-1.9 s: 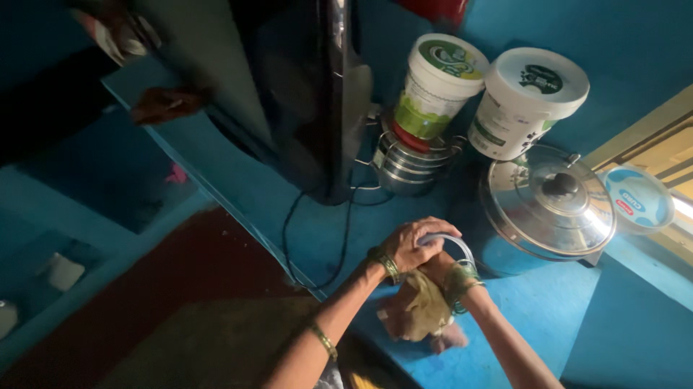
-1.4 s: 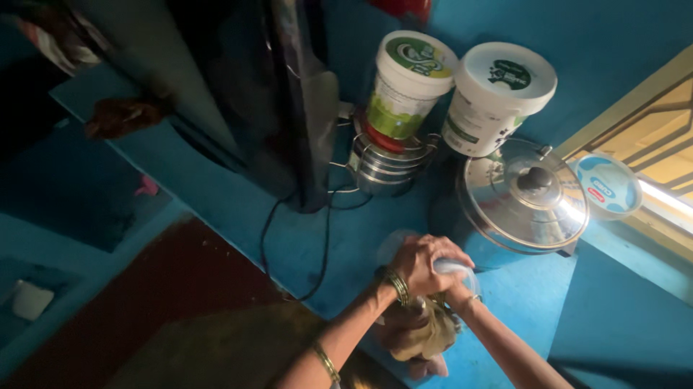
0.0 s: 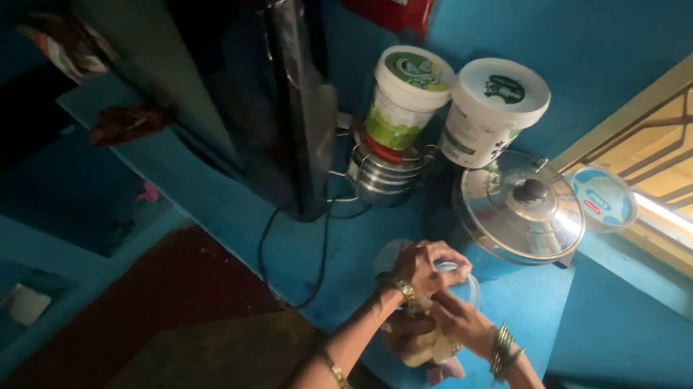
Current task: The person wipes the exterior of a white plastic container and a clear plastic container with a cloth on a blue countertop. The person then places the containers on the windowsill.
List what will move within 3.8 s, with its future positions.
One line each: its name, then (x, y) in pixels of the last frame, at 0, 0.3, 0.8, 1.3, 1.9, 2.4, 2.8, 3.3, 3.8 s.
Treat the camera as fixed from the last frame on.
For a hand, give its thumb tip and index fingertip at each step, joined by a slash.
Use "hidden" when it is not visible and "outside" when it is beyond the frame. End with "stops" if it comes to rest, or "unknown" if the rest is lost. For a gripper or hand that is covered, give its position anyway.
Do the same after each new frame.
yellow and pinkish-brown cloth: (424, 341) (417, 337) (426, 342) (425, 341) (428, 347) (432, 336) (432, 337) (486, 325) (468, 312)
left hand: (467, 271)/(462, 266) (463, 270)/(460, 262) (473, 275)/(467, 269) (469, 273)/(466, 265) (482, 281)/(477, 271) (478, 279)/(473, 273) (469, 270)/(465, 264) (452, 256)/(452, 250) (456, 260)/(454, 249)
right hand: (439, 323)/(432, 318) (428, 293)/(423, 288) (462, 258)/(449, 257) (473, 264)/(457, 260) (445, 277)/(429, 272) (440, 277)/(422, 272) (431, 328)/(427, 306) (534, 302)/(532, 292) (417, 322)/(428, 310)

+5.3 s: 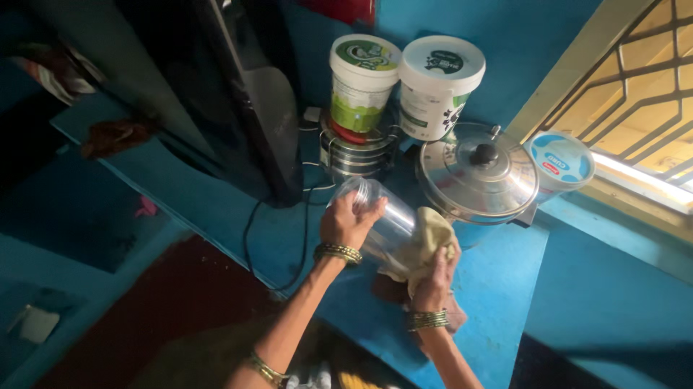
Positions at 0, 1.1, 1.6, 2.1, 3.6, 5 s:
clear plastic container: (379, 225) (613, 217) outside outside outside (635, 107)
yellow and pinkish-brown cloth: (427, 259) (392, 277) stops
left hand: (386, 201)/(362, 209) (604, 253)/(579, 221) outside outside (626, 150)/(600, 79) (567, 156)/(531, 93)
right hand: (444, 248)/(447, 231) (590, 263)/(566, 234) (661, 247)/(640, 221) (657, 189)/(669, 163) (586, 178)/(604, 157) (537, 175)/(578, 149)

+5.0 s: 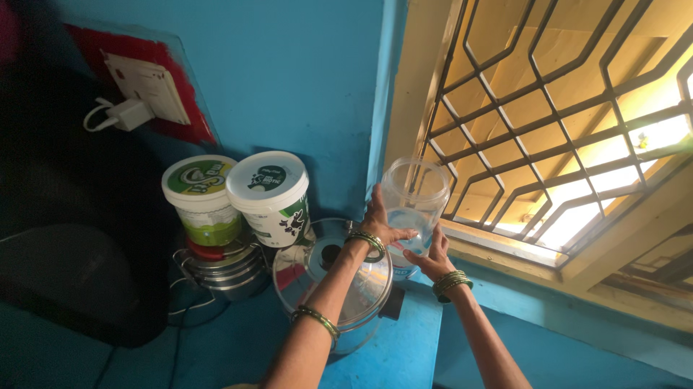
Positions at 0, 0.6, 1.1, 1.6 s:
clear plastic container: (412, 207) (400, 226) stops
left hand: (415, 237)/(374, 182) (416, 238)/(370, 188) (401, 295)/(379, 238) outside/(286, 383)
right hand: (405, 254)/(439, 221) (411, 257)/(451, 224) (356, 342)/(372, 294) outside

